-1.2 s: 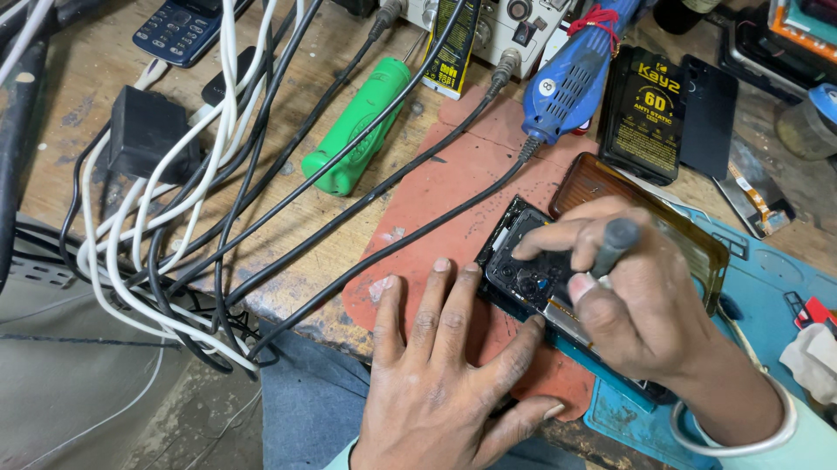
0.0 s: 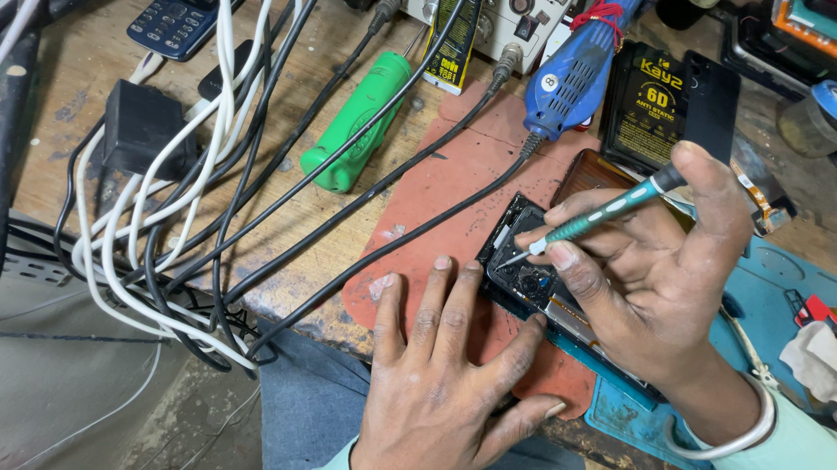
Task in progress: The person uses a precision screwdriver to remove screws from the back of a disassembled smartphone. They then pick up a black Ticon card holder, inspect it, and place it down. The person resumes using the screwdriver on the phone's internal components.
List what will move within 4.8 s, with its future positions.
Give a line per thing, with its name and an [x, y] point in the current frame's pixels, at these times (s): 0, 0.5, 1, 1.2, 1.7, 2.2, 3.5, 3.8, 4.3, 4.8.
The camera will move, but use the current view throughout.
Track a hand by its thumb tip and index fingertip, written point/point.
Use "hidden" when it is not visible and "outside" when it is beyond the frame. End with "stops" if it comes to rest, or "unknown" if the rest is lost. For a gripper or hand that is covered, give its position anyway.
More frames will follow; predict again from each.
teal precision screwdriver: [602, 214] [587, 249] [570, 232] [566, 226] [555, 220] [547, 222] [728, 169] [649, 178] [633, 168] [668, 183]
right hand: [560, 251]/[678, 154] [554, 280]/[661, 207] [539, 267]/[636, 162] [534, 265]/[627, 167] [537, 264]/[621, 167] [520, 263]/[604, 163] [681, 186]/[720, 173] [601, 194]/[651, 186] [607, 182]/[643, 176] [612, 194]/[662, 171]

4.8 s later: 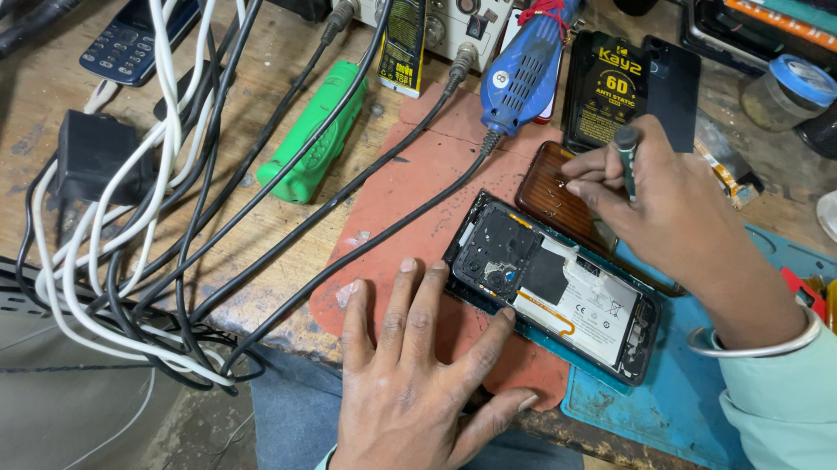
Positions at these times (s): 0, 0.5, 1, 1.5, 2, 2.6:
teal precision screwdriver: [629, 167] [589, 159] [591, 193] [545, 222] [602, 161] [582, 155]
right hand: [578, 182]/[622, 156] [570, 174]/[601, 161] [536, 205]/[581, 191] [510, 216]/[544, 205] [566, 175]/[608, 138] [562, 175]/[657, 105]

